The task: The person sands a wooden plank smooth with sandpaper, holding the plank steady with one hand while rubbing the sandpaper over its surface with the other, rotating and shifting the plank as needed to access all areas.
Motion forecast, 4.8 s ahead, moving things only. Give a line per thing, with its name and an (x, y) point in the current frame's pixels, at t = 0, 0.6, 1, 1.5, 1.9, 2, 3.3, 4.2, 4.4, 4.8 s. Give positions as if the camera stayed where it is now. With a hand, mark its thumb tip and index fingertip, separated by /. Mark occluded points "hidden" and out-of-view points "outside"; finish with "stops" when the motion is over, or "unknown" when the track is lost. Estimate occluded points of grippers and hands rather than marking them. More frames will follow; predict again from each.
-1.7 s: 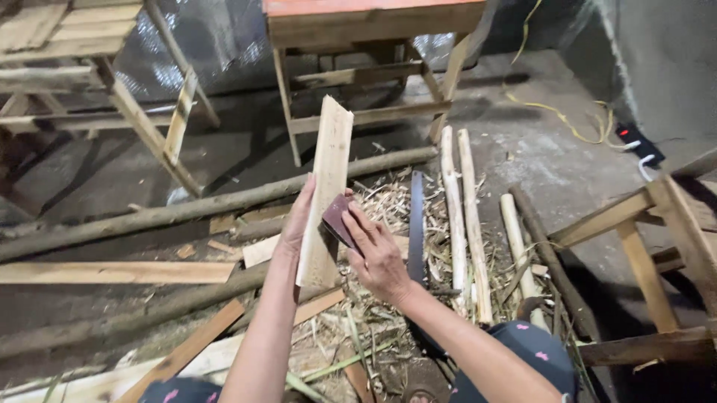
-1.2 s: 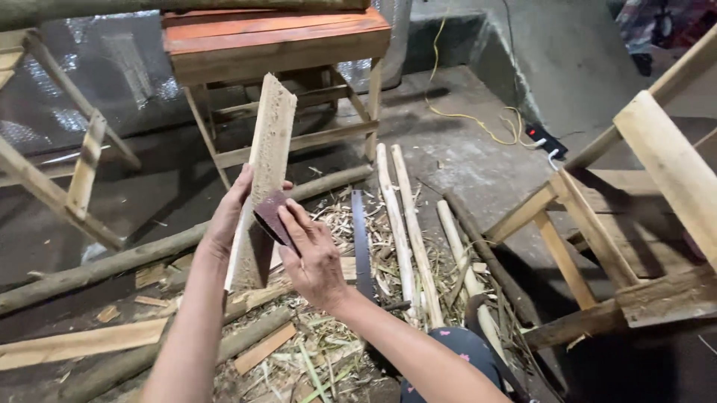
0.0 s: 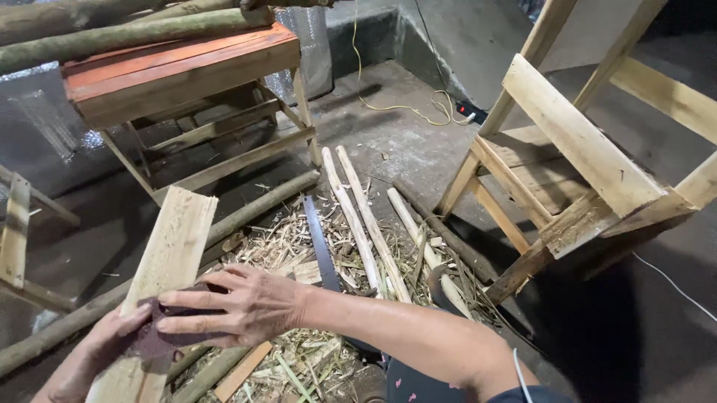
short pale wooden plank: (151, 308) (181, 312) (198, 322) (183, 325) (190, 329) (198, 328) (194, 294) (154, 274) (161, 268) (177, 250)
folded maroon sandpaper: (170, 327) (199, 321) (230, 233) (206, 266) (229, 232) (239, 233) (257, 239) (237, 223) (230, 232) (231, 249)
left hand: (149, 308)/(168, 288) (149, 287)/(198, 290) (168, 289)/(211, 286) (165, 299)/(213, 288) (177, 302)/(222, 290) (185, 304)/(226, 291) (176, 269)/(220, 275) (138, 266)/(161, 254) (143, 251)/(176, 245) (156, 230)/(209, 242)
right hand: (202, 337)/(165, 324) (228, 326)/(191, 332) (250, 249)/(224, 228) (230, 284)/(205, 260) (243, 258)/(228, 221) (252, 260)/(236, 220) (285, 248)/(249, 236) (261, 236)/(225, 218) (258, 245)/(220, 229) (262, 258)/(220, 247)

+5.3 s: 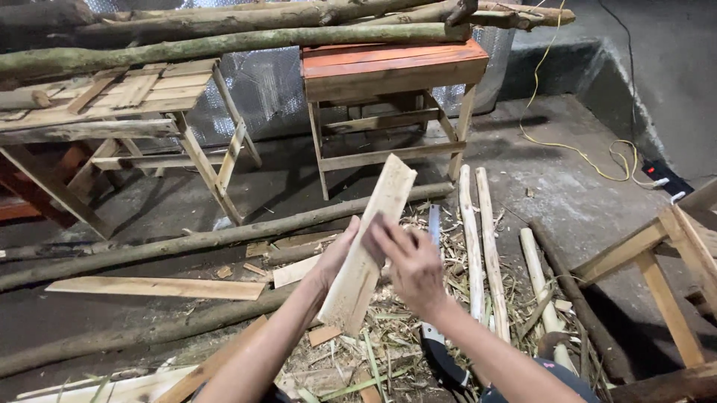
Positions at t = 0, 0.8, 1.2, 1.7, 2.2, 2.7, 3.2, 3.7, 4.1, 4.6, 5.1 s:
short pale wooden plank: (367, 246) (354, 245) (358, 256) (360, 263) (359, 273) (357, 277) (356, 289) (350, 291) (347, 278) stops
folded maroon sandpaper: (378, 237) (355, 269) (365, 235) (365, 236) (384, 222) (386, 220) (400, 214) (396, 215) (385, 226) (393, 219) (355, 269)
left hand: (356, 216)/(383, 222) (340, 223)/(364, 226) (348, 231)/(372, 240) (347, 238)/(370, 244) (367, 279)/(372, 252) (359, 282)/(373, 259) (364, 293)/(371, 261) (364, 295)/(377, 270) (348, 248)/(369, 254) (345, 254)/(372, 262) (335, 251)/(364, 263)
right hand: (394, 245)/(376, 225) (369, 269)/(345, 260) (386, 247)/(356, 228) (380, 254)/(357, 229) (403, 233)/(376, 215) (403, 231)/(384, 212) (408, 225)/(398, 201) (404, 224)/(389, 203) (406, 239)/(376, 214) (414, 234)/(389, 211) (365, 277)/(353, 259)

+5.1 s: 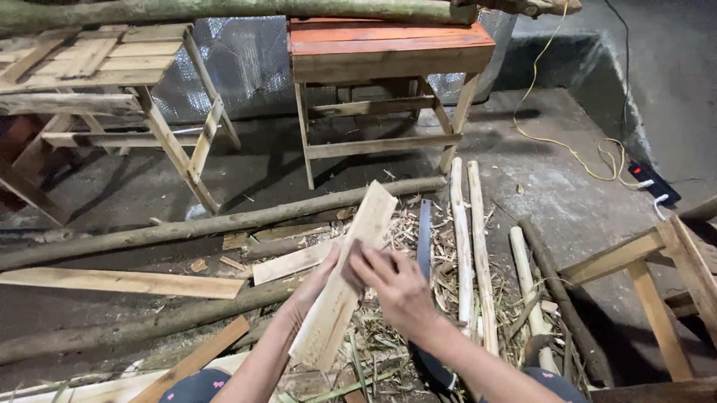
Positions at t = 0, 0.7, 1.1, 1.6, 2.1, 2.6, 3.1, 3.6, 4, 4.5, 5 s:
short pale wooden plank: (344, 275) (349, 281) (347, 277) (348, 282) (344, 272) (350, 282) (348, 290) (354, 291) (336, 272) (340, 279) (351, 269)
folded maroon sandpaper: (357, 265) (383, 229) (378, 233) (402, 217) (345, 282) (381, 228) (418, 204) (425, 206) (359, 255) (368, 244) (388, 236)
left hand: (337, 246)/(365, 258) (351, 257)/(363, 260) (347, 250)/(359, 253) (345, 247)/(373, 262) (337, 240)/(366, 251) (345, 245)/(373, 263) (342, 254)/(372, 276) (352, 260)/(376, 278) (326, 237)/(359, 256) (335, 247)/(363, 262) (353, 272)/(359, 250)
right hand: (367, 274)/(356, 255) (401, 247)/(395, 213) (395, 240)/(369, 222) (418, 236)/(398, 207) (355, 287)/(341, 270) (399, 248)/(378, 221) (438, 226)/(422, 193) (439, 230)/(424, 196) (381, 265)/(353, 242) (383, 252)/(351, 232) (409, 252)/(382, 232)

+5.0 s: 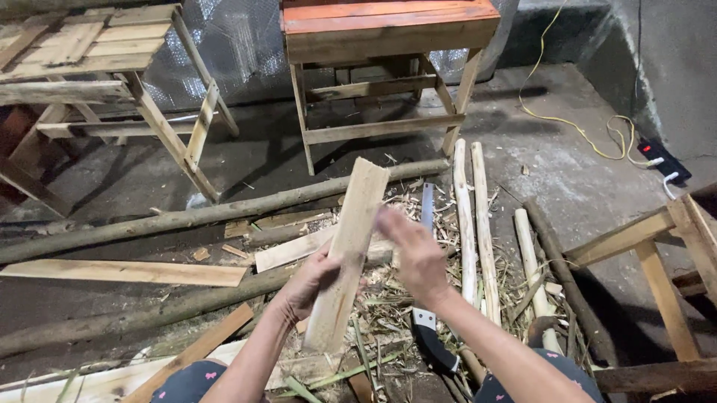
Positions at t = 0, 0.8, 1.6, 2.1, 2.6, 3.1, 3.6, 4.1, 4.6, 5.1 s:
short pale wooden plank: (347, 255) (379, 245) (378, 245) (379, 248) (381, 244) (365, 288) (357, 288) (376, 282) (375, 254) (369, 250)
folded maroon sandpaper: (384, 221) (430, 195) (437, 196) (437, 195) (434, 195) (421, 204) (419, 207) (416, 206) (410, 213) (410, 213)
left hand: (350, 258)/(356, 236) (365, 272)/(367, 274) (363, 274)/(374, 265) (361, 277)/(375, 259) (368, 284)/(377, 268) (376, 278)/(378, 276) (363, 263)/(394, 262) (374, 276)/(382, 264) (372, 268)/(380, 243) (371, 269)/(374, 255)
right hand: (406, 236)/(379, 217) (444, 199)/(427, 192) (444, 207)/(442, 197) (434, 214)/(427, 194) (435, 215)/(436, 213) (423, 223)/(416, 216) (424, 221)/(422, 216) (424, 214)/(407, 209) (426, 216)/(419, 218) (406, 236)/(402, 223)

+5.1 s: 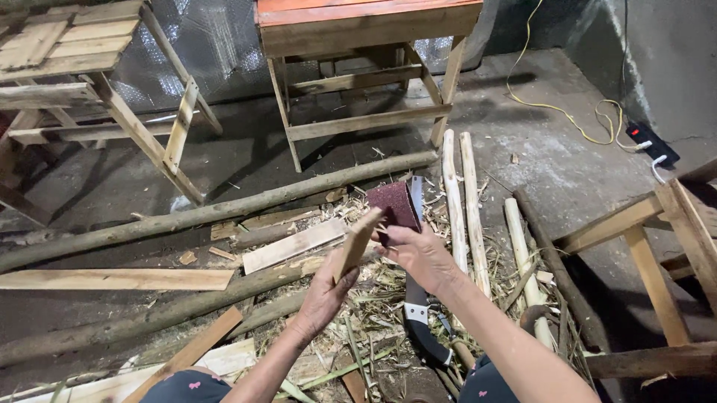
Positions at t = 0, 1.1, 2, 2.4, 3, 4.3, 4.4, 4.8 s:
short pale wooden plank: (355, 249) (341, 254) (338, 241) (353, 251) (348, 251) (328, 293) (331, 293) (349, 253)
folded maroon sandpaper: (394, 210) (384, 241) (381, 246) (386, 246) (384, 250) (390, 232) (389, 229) (379, 240)
left hand: (357, 268)/(360, 253) (349, 261)/(352, 270) (340, 255)/(351, 232) (351, 268)/(355, 243) (351, 266)/(353, 250) (331, 245)/(340, 256) (348, 253)/(350, 265) (355, 265)/(359, 246)
right hand: (390, 233)/(387, 220) (380, 218)/(376, 237) (385, 211)/(381, 242) (394, 210)/(385, 232) (369, 229)/(375, 242) (392, 226)/(379, 195) (389, 226)/(374, 215) (384, 217)/(378, 234)

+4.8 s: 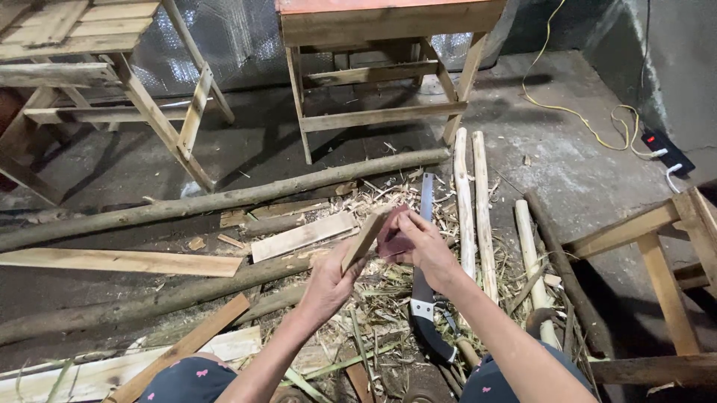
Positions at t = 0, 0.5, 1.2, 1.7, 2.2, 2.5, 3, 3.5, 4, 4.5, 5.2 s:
short pale wooden plank: (362, 246) (371, 245) (350, 291) (350, 290) (355, 294) (353, 292) (349, 300) (339, 298) (330, 299) (332, 308) (318, 288)
folded maroon sandpaper: (393, 235) (394, 236) (418, 200) (410, 201) (408, 201) (403, 199) (392, 204) (395, 208) (349, 254) (358, 221) (321, 287)
left hand: (368, 259)/(373, 240) (374, 263)/(375, 242) (361, 252)/(367, 266) (372, 264)/(371, 245) (374, 269)/(374, 249) (382, 263)/(372, 252) (364, 247)/(373, 249) (335, 234)/(362, 251) (320, 231)/(354, 248) (333, 229)/(362, 248) (302, 222)/(334, 228)
right hand: (400, 212)/(393, 229) (392, 225)/(394, 229) (416, 220)/(396, 204) (388, 226)/(385, 208) (389, 222)/(388, 215) (387, 217)/(387, 219) (386, 224)/(385, 228) (387, 222)/(376, 218) (369, 262)/(346, 252) (363, 231)/(360, 221) (335, 301)/(321, 285)

